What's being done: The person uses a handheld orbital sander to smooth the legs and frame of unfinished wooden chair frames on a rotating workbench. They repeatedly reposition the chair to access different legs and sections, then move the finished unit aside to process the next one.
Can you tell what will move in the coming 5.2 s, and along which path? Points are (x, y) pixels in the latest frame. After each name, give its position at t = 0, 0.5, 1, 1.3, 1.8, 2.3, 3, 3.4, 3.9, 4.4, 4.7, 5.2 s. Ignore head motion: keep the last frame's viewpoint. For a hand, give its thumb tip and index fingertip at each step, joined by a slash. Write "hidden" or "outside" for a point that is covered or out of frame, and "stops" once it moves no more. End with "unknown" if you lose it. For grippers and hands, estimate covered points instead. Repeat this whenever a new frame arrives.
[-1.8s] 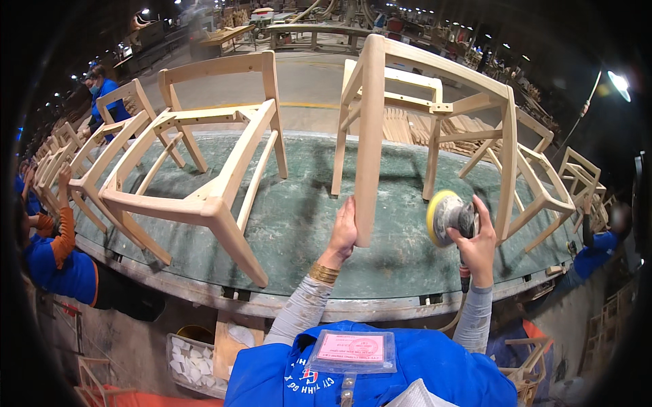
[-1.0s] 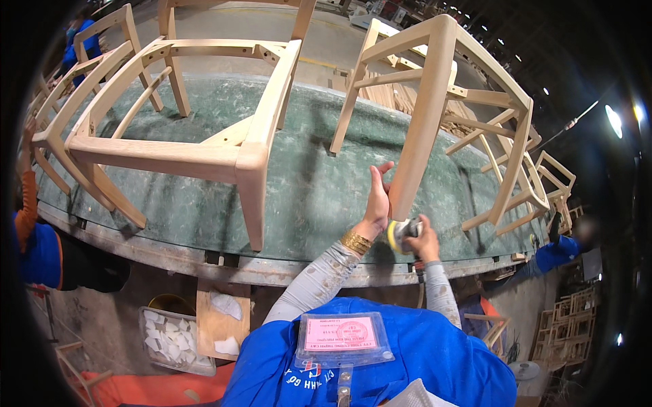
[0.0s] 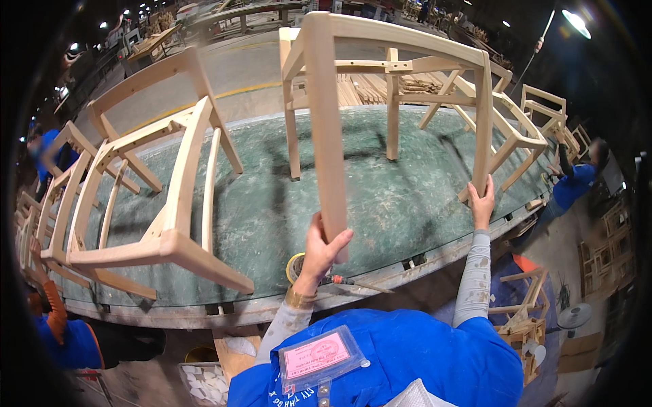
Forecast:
orbital sander with yellow pad: (298, 268) (298, 268) (298, 268) (298, 268) (298, 268) (303, 273) (240, 164) (244, 137) (245, 141) (194, 227) (188, 240) (141, 280)
unfinished wooden chair frame: (387, 86) (404, 96) (418, 112) stops
unfinished wooden chair frame: (153, 188) (153, 188) (153, 188) (153, 188) (148, 189) (172, 200) (165, 199) (160, 199) (162, 198) (161, 192) (161, 193) (157, 198)
left hand: (350, 231)/(336, 212) (365, 232)/(351, 226) (358, 223)/(340, 201) (228, 276)/(195, 283) (227, 268)/(210, 272) (218, 295)/(209, 290) (202, 288)/(189, 283) (205, 293)/(191, 282) (205, 292)/(191, 281) (210, 295)/(197, 287) stops
right hand: (475, 183)/(491, 173) (468, 201)/(475, 194) (412, 231)/(410, 225) (325, 231)/(320, 230) (217, 167)/(211, 175) (301, 277)/(287, 255) (240, 179)/(262, 146) (236, 151)/(262, 123) (235, 155)/(264, 127) (205, 234)/(215, 191) (205, 235)/(218, 194) (183, 228)/(160, 182)

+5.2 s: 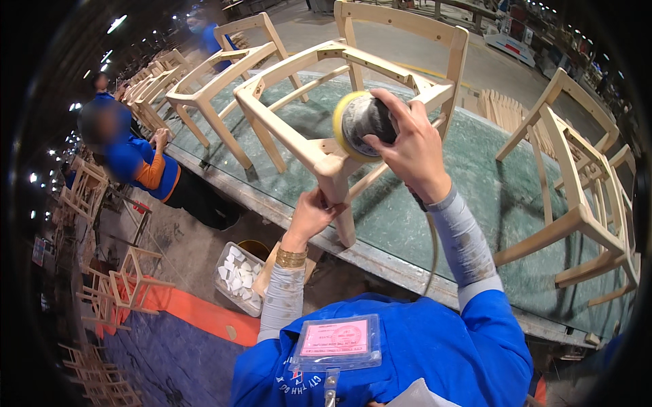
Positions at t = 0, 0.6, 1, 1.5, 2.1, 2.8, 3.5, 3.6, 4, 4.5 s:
orbital sander with yellow pad: (365, 125) (392, 121) (414, 122) (478, 202) (503, 213) (503, 213) (468, 229) (469, 228) (468, 227) (451, 234)
unfinished wooden chair frame: (341, 107) (341, 107) (354, 104) (361, 109) (351, 108) (399, 75) (368, 59) (368, 60) (363, 54) (375, 52)
left hand: (344, 206)/(336, 194) (349, 206)/(339, 196) (347, 205)/(337, 195) (339, 233)/(326, 211) (337, 220)/(326, 218) (245, 140)/(255, 147) (253, 69)/(261, 86) (255, 68)/(263, 85) (255, 71)/(262, 87) (263, 84)/(277, 96)
right hand: (377, 133)/(384, 88) (402, 142)/(425, 108) (393, 150)/(428, 127) (459, 208)/(479, 189) (466, 109)/(462, 107) (492, 63)/(471, 58) (452, 251)/(475, 230) (455, 244)/(478, 225) (457, 236)/(474, 214) (448, 239)/(462, 218)

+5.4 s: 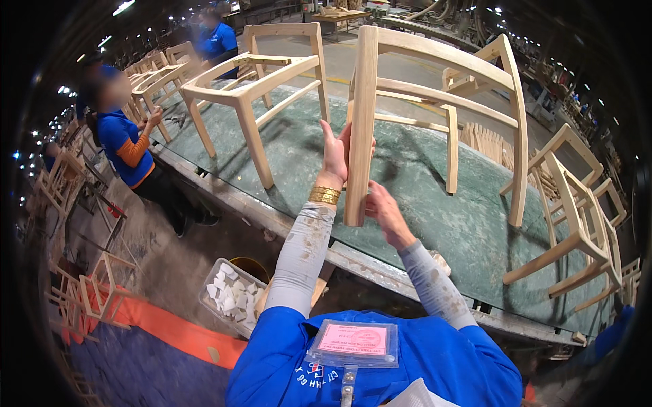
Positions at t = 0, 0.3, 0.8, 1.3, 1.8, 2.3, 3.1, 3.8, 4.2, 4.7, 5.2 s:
orbital sander with yellow pad: (438, 265) (438, 265) (427, 266) (449, 194) (377, 51) (372, 37) (354, 46) (363, 46) (391, 25) (373, 50) (484, 63)
unfinished wooden chair frame: (428, 102) (437, 104) (442, 99) (443, 101) (439, 100) (433, 100) (429, 101) (426, 99) (430, 96) (450, 96) (445, 102)
left hand: (316, 120)/(363, 119) (331, 129)/(370, 135) (359, 128)/(382, 137) (384, 157)/(377, 140) (391, 158)/(383, 143) (393, 153)/(384, 138) (391, 152)/(381, 138) (390, 149)/(380, 136) (388, 148)/(378, 134) (383, 151)/(374, 139) (388, 164)/(381, 147)
right hand: (370, 191)/(367, 184) (352, 203)/(351, 195) (425, 275)/(436, 249) (444, 210)/(462, 179) (385, 62)/(385, 23) (377, 54)/(371, 17) (360, 57)/(347, 20) (369, 57)/(358, 20) (389, 43)/(391, 7) (361, 64)/(360, 26) (481, 65)/(497, 46)

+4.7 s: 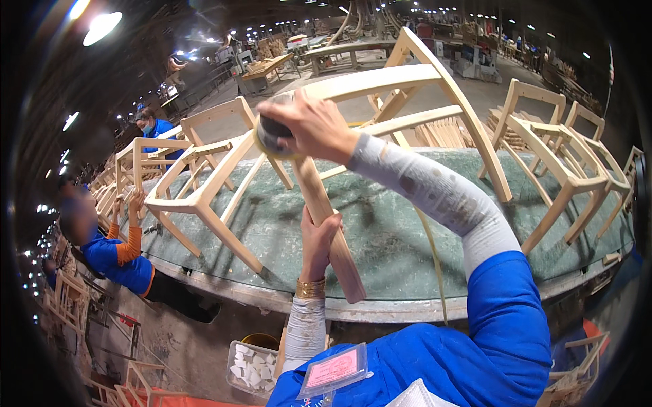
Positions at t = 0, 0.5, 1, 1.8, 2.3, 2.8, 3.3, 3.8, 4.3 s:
orbital sander with yellow pad: (277, 132) (402, 74) (370, 63) (375, 53) (391, 64) (431, 74) (443, 265) (440, 270) (440, 270)
unfinished wooden chair frame: (382, 127) (380, 136) (383, 140) (381, 141) (377, 146) (379, 148) (387, 148) (373, 151) (398, 161)
left hand: (338, 216)/(326, 204) (348, 225)/(335, 211) (359, 245)/(344, 231) (360, 245)/(344, 231) (360, 252)/(342, 235) (359, 249)/(344, 233) (305, 237)/(340, 223) (317, 229)/(341, 216) (331, 233)/(316, 224)
right hand: (281, 140)/(262, 104) (402, 75)/(410, 45) (366, 73)/(365, 35) (375, 58)/(379, 23) (392, 77)/(394, 39) (431, 80)/(441, 47) (443, 266)/(456, 240) (366, 273)/(363, 262) (401, 329)/(414, 313)

